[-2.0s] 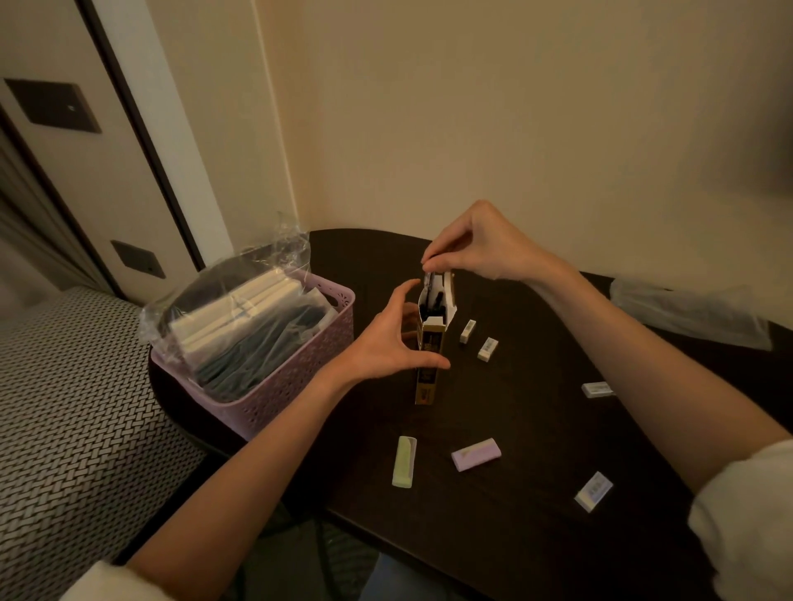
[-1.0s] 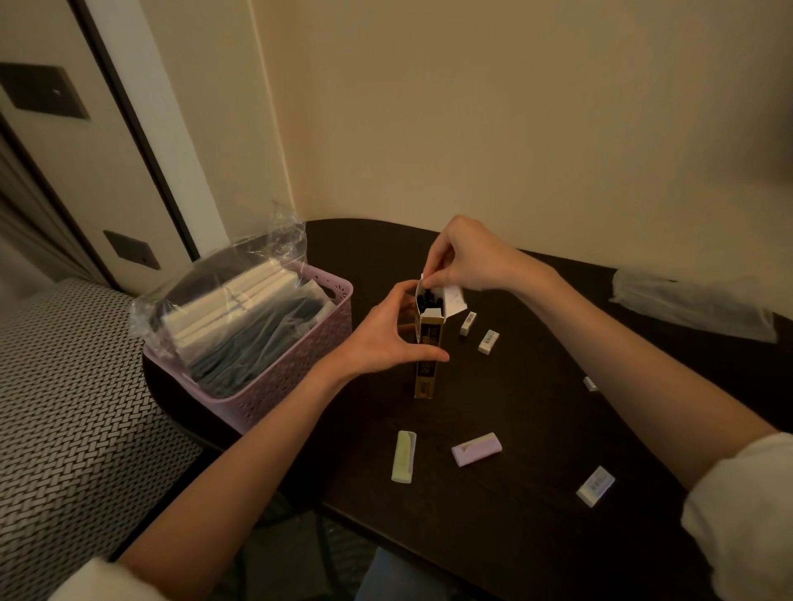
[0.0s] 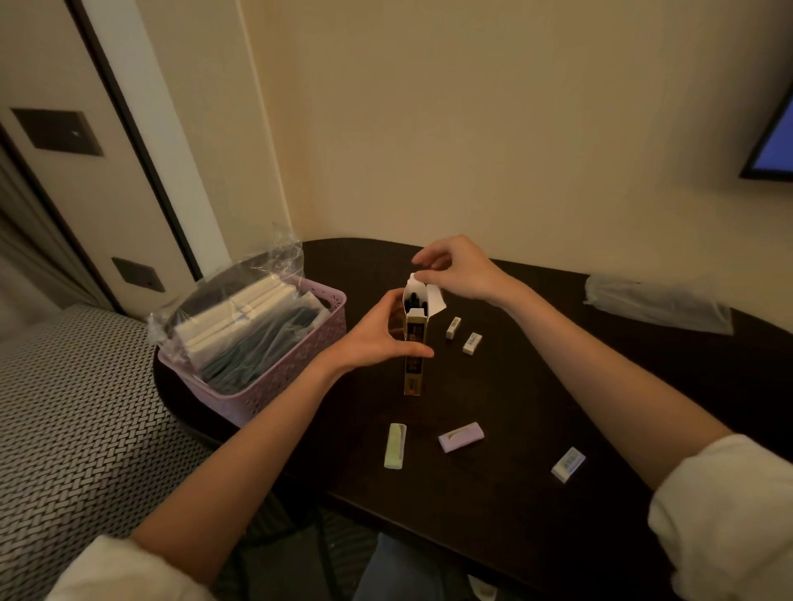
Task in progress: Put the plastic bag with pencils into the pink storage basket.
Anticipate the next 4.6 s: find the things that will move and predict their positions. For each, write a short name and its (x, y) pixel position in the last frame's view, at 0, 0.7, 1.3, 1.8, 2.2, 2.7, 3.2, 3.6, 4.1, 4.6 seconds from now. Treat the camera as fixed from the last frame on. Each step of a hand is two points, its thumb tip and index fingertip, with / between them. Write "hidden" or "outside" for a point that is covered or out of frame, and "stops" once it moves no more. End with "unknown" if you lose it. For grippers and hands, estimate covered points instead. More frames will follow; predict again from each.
black and gold pen box: (415, 342) (415, 344) (420, 350) (420, 352) (422, 357) (422, 357) (423, 349) (423, 354) stops
left hand: (431, 351)/(414, 292) (420, 310)/(414, 290) (429, 319)/(405, 286) (431, 338)/(403, 298) (431, 336)/(401, 305) (435, 338)/(406, 308) (425, 333)/(398, 280) (416, 306)/(429, 291) (431, 315)/(447, 301) (414, 314)/(426, 293)
right hand: (415, 274)/(411, 262) (421, 276)/(413, 293) (420, 274)/(427, 307) (411, 287)/(414, 307) (408, 295)/(404, 279) (410, 308)/(403, 280) (430, 291)/(413, 278) (429, 330)/(426, 299) (438, 327)/(447, 286) (441, 328)/(443, 311)

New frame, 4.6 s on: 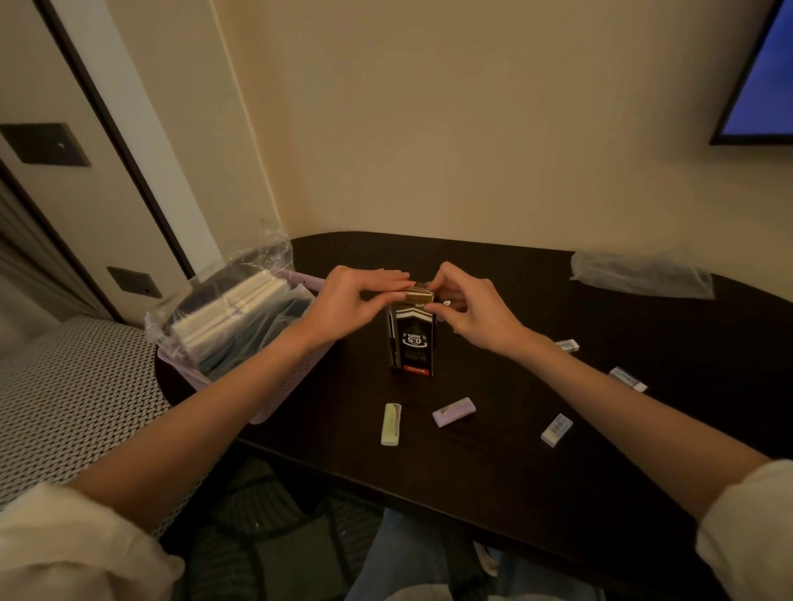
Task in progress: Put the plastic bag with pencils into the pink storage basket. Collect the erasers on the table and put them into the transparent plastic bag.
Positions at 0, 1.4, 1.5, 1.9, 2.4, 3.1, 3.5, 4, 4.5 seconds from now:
black and gold pen box: (413, 333) (312, 253) (289, 263) (269, 317) (267, 323) (251, 334) stops
transparent plastic bag: (642, 273) (642, 273) (642, 273) (642, 273) (642, 273) (642, 273) (643, 247) (612, 214) (603, 207)
left hand: (400, 295)/(410, 275) (286, 280)/(279, 247) (274, 303)/(259, 255) (255, 354)/(253, 308) (257, 352)/(251, 315) (481, 300)/(477, 256) (513, 288)/(509, 249) (508, 291)/(497, 260) (533, 316)/(502, 242)
right hand: (427, 308)/(427, 291) (336, 226)/(340, 213) (315, 239)/(320, 230) (286, 293)/(288, 281) (290, 300)/(293, 296) (569, 296)/(576, 280) (615, 281)/(613, 263) (577, 247)/(579, 251) (563, 187)/(562, 194)

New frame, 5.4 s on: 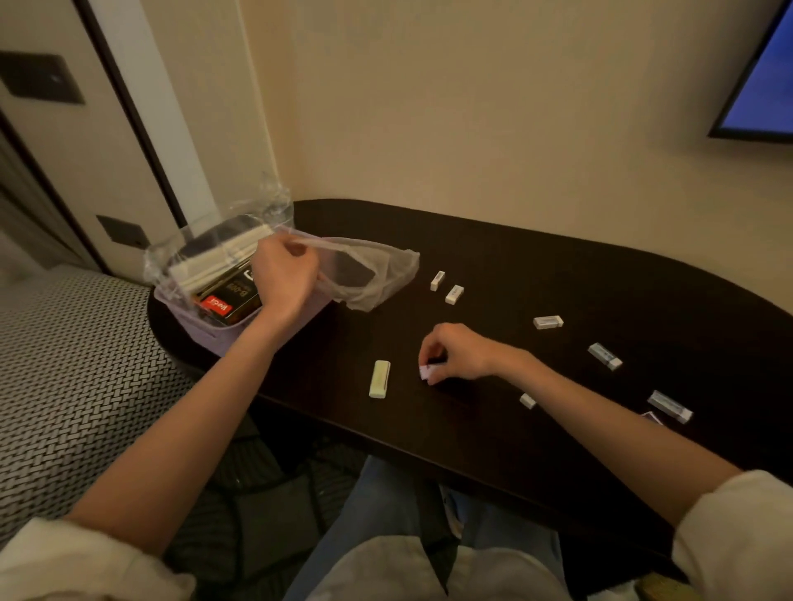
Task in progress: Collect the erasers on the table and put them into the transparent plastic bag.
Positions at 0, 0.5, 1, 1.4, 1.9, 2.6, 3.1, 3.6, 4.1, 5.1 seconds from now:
transparent plastic bag: (359, 270) (344, 270) (382, 264) (424, 253) (425, 242) (414, 268) (406, 281) (398, 285) (400, 289) (458, 276)
green eraser: (379, 378) (378, 388) (408, 336) (428, 291) (406, 278) hidden hidden hidden hidden (403, 323)
pink eraser: (430, 371) (379, 374) (417, 329) (437, 308) (422, 287) (409, 298) (401, 306) (392, 313) (391, 312) (389, 326)
left hand: (309, 246)/(319, 244) (309, 239)/(311, 237) (365, 235)/(361, 223) (408, 245)/(398, 222) (406, 247)/(408, 254) (391, 256)/(393, 259) (409, 308)/(382, 301) (390, 305)/(378, 315) (372, 322)/(375, 323) (442, 249)/(442, 274)
right hand: (428, 378)/(417, 363) (387, 381)/(365, 372) (412, 335)/(400, 322) (430, 288)/(421, 283) (412, 272)/(402, 261) (419, 286)/(433, 271) (421, 271)/(415, 268) (413, 257)/(414, 270) (405, 265)/(410, 276) (501, 344)/(494, 338)

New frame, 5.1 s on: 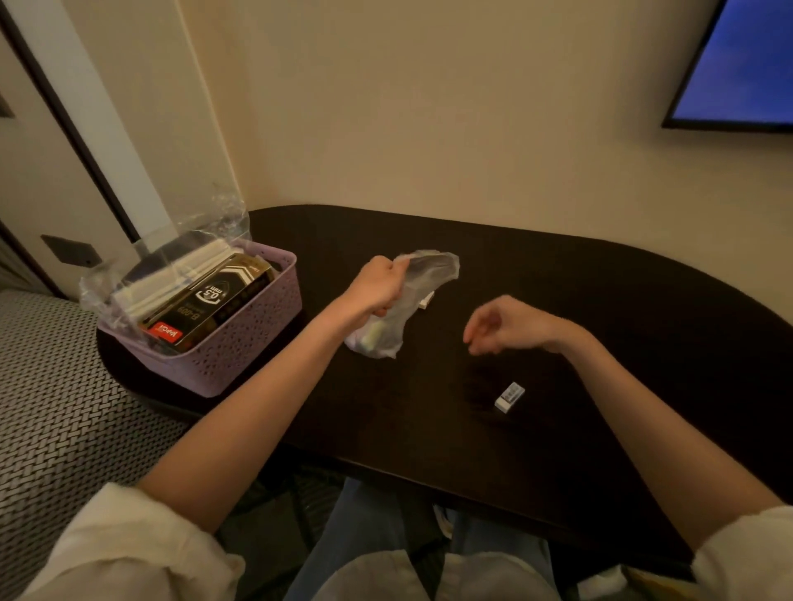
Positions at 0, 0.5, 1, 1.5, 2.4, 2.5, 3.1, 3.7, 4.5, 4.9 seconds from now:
transparent plastic bag: (399, 305) (397, 297) (377, 291) (377, 292) (375, 307) (374, 307) (329, 296) (352, 301) (391, 314) (403, 320)
white eraser with printed sleeve: (509, 397) (501, 389) (428, 289) (430, 290) hidden hidden hidden hidden hidden hidden
narrow white eraser: (409, 279) (409, 279) (409, 279) (409, 279) (409, 279) (409, 279) (409, 279) (409, 279) (490, 289) (517, 309)
left hand: (405, 255)/(408, 281) (389, 253)/(395, 277) (358, 251)/(364, 267) (364, 245)/(366, 268) (366, 237)/(375, 262) (359, 240)/(368, 262) (312, 214)/(318, 243) (348, 243)/(354, 266) (394, 250)/(394, 278) (411, 262)/(407, 289)
right hand: (472, 349)/(465, 342) (502, 395)/(491, 386) (430, 294)/(423, 287) (433, 296)/(426, 289) (383, 274)/(374, 264) (383, 266)/(377, 259) (368, 267)/(357, 289) (426, 286)/(415, 249) (486, 295)/(482, 282) (512, 320)/(509, 304)

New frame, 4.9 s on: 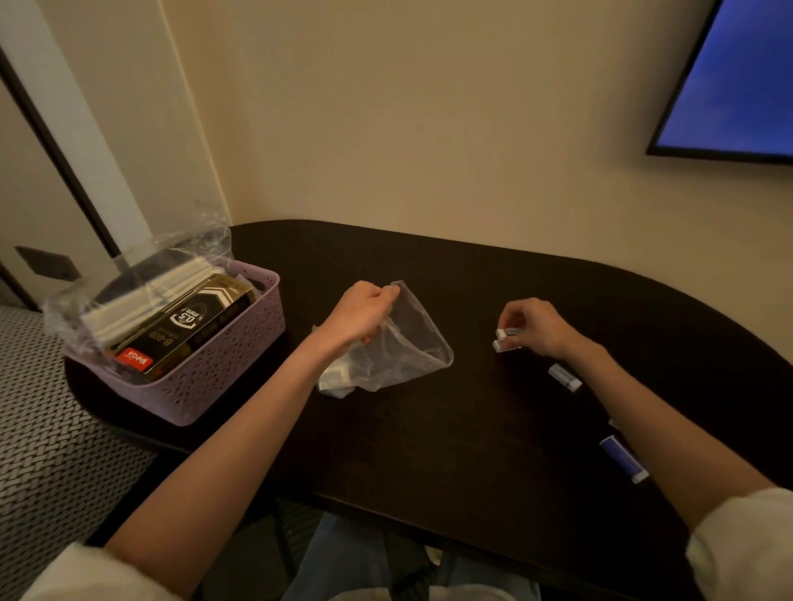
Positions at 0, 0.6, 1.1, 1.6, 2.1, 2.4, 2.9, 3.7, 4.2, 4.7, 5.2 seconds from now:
transparent plastic bag: (389, 346) (387, 346) (372, 352) (399, 353) (447, 372) (450, 371) (450, 373) (448, 369) (431, 371) (443, 375) (442, 377)
narrow white eraser: (506, 333) (471, 282) hidden hidden hidden hidden hidden hidden hidden hidden hidden
small white eraser: (507, 344) (472, 296) hidden hidden hidden hidden hidden hidden hidden hidden hidden
gray-blue sleeved eraser: (565, 378) (565, 378) (565, 378) (565, 378) (565, 378) (565, 378) (561, 375) (513, 335) hidden hidden hidden
light blue sleeved eraser: (636, 433) (636, 433) (636, 433) (636, 433) (636, 433) (637, 435) (570, 370) (538, 331) hidden hidden hidden
dark blue eraser: (623, 459) (623, 459) (623, 459) (623, 459) (623, 459) (623, 459) (623, 459) (623, 459) (623, 459) (613, 450) (550, 409)
left hand: (398, 286)/(394, 315) (392, 286)/(390, 314) (387, 279)/(389, 312) (411, 283)/(405, 320) (473, 300)/(462, 336) (474, 305)/(464, 340) (474, 307)/(466, 341) (464, 302)/(455, 335) (456, 299)/(448, 332) (473, 319)/(462, 350) (466, 326)/(454, 354)
right hand: (501, 344)/(497, 328) (464, 291)/(464, 277) (384, 319)/(391, 318) (493, 317)/(486, 313) (589, 407)/(601, 392) (599, 421)/(616, 403) (556, 368)/(556, 347) (511, 332)/(513, 308) (444, 335)/(445, 341) (562, 417)/(567, 393) (541, 388)/(525, 377)

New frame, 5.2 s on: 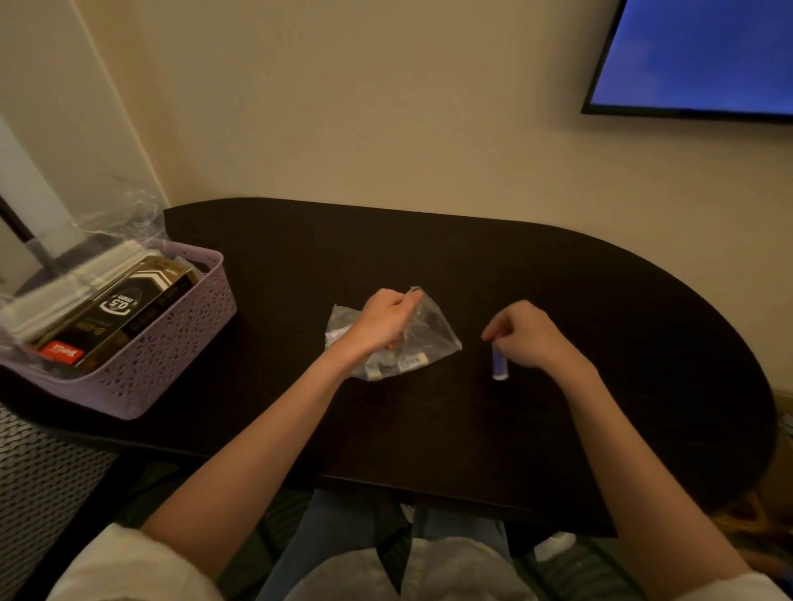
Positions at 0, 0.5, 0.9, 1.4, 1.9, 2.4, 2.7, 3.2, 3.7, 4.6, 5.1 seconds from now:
transparent plastic bag: (399, 342) (394, 338) (371, 327) (353, 311) (314, 291) stops
dark blue eraser: (499, 359) (420, 304) (391, 344) (358, 335) (324, 326) (319, 326) (324, 325) (327, 320) (323, 322) stops
left hand: (419, 291)/(409, 318) (404, 279)/(393, 309) (370, 263)/(368, 294) (334, 239)/(338, 272) (273, 229)/(285, 255) (307, 271)/(272, 230) (312, 294)/(310, 287) (323, 317)/(319, 304) (303, 259)/(309, 258) (282, 234)/(291, 235) (272, 231)/(271, 227)
right hand: (493, 344)/(479, 335) (426, 287)/(425, 278) (403, 276)/(400, 278) (388, 300)/(389, 301) (341, 249)/(334, 247) (345, 228)/(348, 208) (354, 269)/(355, 237) (332, 309)/(328, 300) (338, 261)/(336, 262) (333, 238)/(332, 242) (357, 226)/(353, 219)

